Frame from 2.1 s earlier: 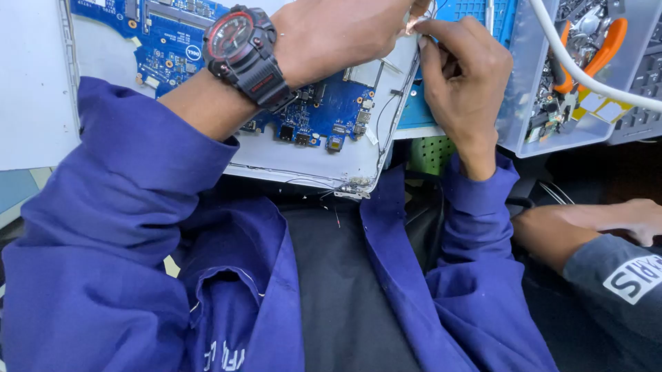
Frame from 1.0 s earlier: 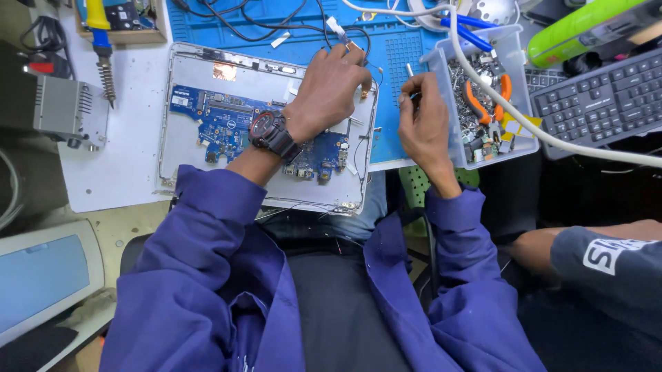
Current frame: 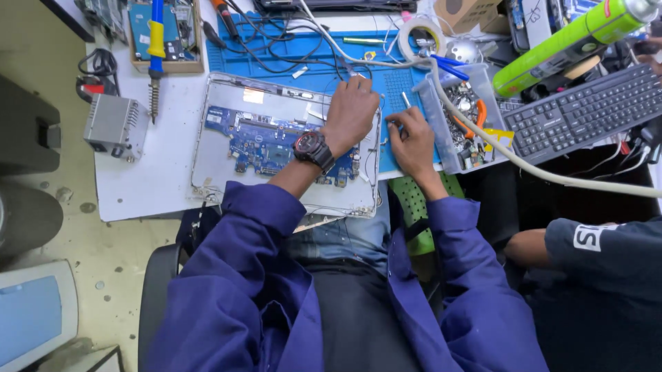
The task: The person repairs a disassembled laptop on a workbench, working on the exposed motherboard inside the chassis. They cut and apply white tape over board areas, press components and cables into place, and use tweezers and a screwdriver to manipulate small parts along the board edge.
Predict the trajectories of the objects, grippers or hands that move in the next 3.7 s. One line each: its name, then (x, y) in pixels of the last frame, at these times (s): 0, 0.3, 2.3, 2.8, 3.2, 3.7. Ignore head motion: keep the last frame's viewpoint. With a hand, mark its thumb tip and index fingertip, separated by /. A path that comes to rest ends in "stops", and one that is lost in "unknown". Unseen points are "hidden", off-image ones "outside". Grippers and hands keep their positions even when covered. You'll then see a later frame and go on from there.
roll of white tape: (422, 42) (422, 42) (434, 23) (436, 113) (424, 126) (398, 114)
left hand: (369, 105)/(369, 103) (369, 106)/(369, 103) (345, 161)/(358, 145) (368, 168)/(366, 124) (411, 136)/(416, 105) (389, 132)/(388, 126)
right hand: (393, 124)/(387, 118) (395, 123)/(387, 118) (460, 18)/outside (457, 131)/(458, 112) (435, 151)/(436, 139) (424, 126)/(419, 124)

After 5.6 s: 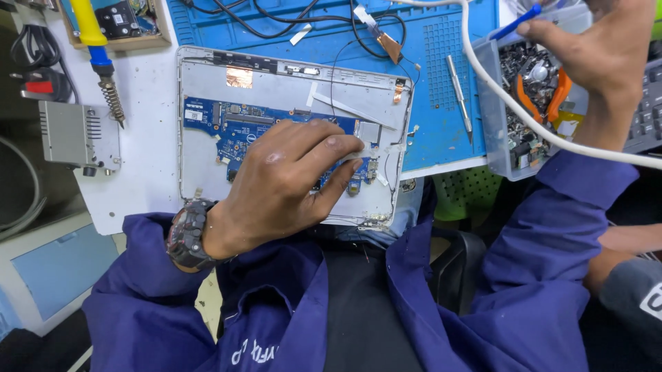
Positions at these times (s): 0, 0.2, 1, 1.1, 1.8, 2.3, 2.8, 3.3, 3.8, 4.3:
roll of white tape: (354, 155) (352, 154) (343, 143) (345, 145) (346, 148) (345, 148) (346, 149) (347, 148) (348, 152) (352, 152)
blue-handled cutters: hidden hidden (383, 181) (379, 183) (373, 180) (372, 179) (369, 180) (362, 183) (370, 179) (371, 176)
left hand: (358, 159)/(356, 149) (357, 159)/(354, 148) (350, 153)/(348, 147) (353, 156)/(352, 151) (361, 166)/(361, 158) (360, 167)/(360, 157) (361, 167)/(360, 159) (358, 166)/(361, 162) (356, 163)/(356, 155) (357, 165)/(360, 155)

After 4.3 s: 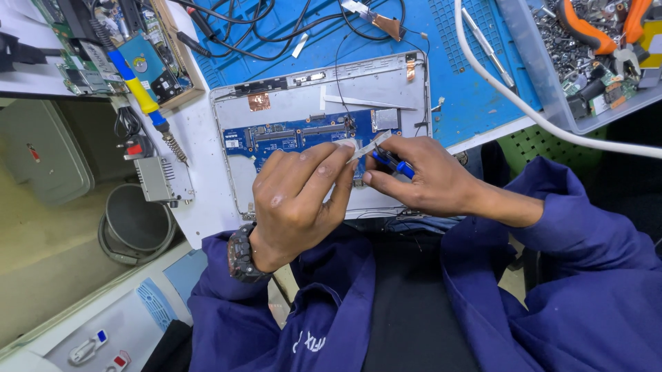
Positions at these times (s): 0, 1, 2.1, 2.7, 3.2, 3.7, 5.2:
roll of white tape: (342, 146) (346, 146) (320, 141) (346, 140) (360, 143) (355, 154) (352, 136)
blue-handled cutters: (390, 162) (392, 163) (428, 146) (418, 149) (410, 162) (404, 167) (391, 166)
left hand: (352, 157)/(350, 147) (355, 158)/(353, 149) (342, 154)/(339, 148) (355, 153)/(356, 144) (367, 155)/(364, 142) (363, 158)/(360, 145) (356, 147)/(356, 134)
right hand: (364, 176)/(374, 173) (363, 170)/(388, 180) (395, 159)/(409, 139) (397, 153)/(399, 138) (396, 166)/(383, 137) (383, 155)/(374, 139) (380, 171)/(377, 165)

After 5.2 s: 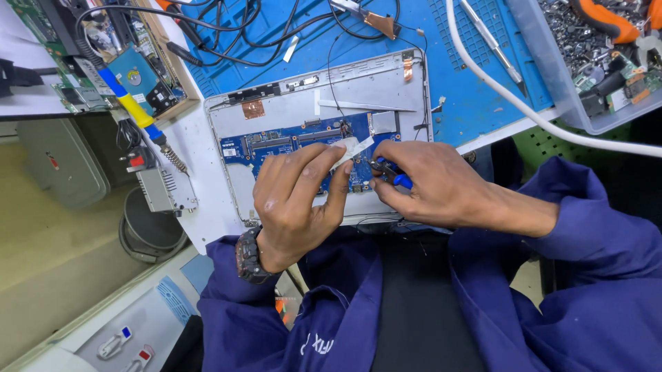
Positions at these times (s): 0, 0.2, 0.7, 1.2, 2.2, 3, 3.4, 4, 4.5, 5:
roll of white tape: (342, 149) (347, 143) (349, 149) (351, 154) (350, 154) (347, 159) (347, 173) (341, 179) (337, 184) (303, 157)
blue-handled cutters: (390, 173) (388, 173) (384, 174) (382, 174) (382, 173) (380, 175) (377, 180) (378, 179) (381, 186) (440, 60)
left hand: (348, 159)/(346, 147) (349, 162)/(351, 147) (352, 163)/(352, 151) (355, 164)/(353, 154) (352, 163)/(352, 154) (360, 171)/(356, 146) (364, 182)/(372, 149) (361, 179)/(374, 157) (357, 180)/(367, 155) (330, 150)/(327, 115)
right hand: (377, 179)/(375, 172) (374, 179)/(374, 171) (364, 182)/(369, 177) (363, 178)/(373, 182) (363, 174)/(369, 176) (367, 174)/(369, 176) (367, 186)/(368, 173) (356, 186)/(367, 174) (357, 209)/(370, 184) (395, 81)/(448, 54)

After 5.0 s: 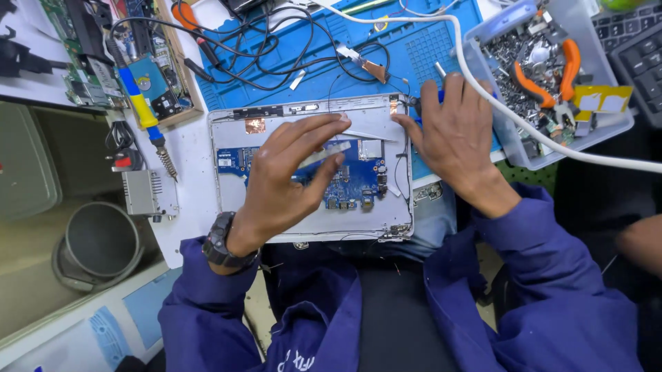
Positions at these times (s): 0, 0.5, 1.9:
roll of white tape: (323, 155) hidden (289, 154)
blue-handled cutters: (426, 102) (424, 138) (414, 135)
left hand: (344, 154)/(347, 123) (288, 140)/(313, 113) (377, 225)/(377, 158)
right hand: (390, 114)/(433, 97) (398, 136)/(431, 118) (390, 192)/(391, 189)

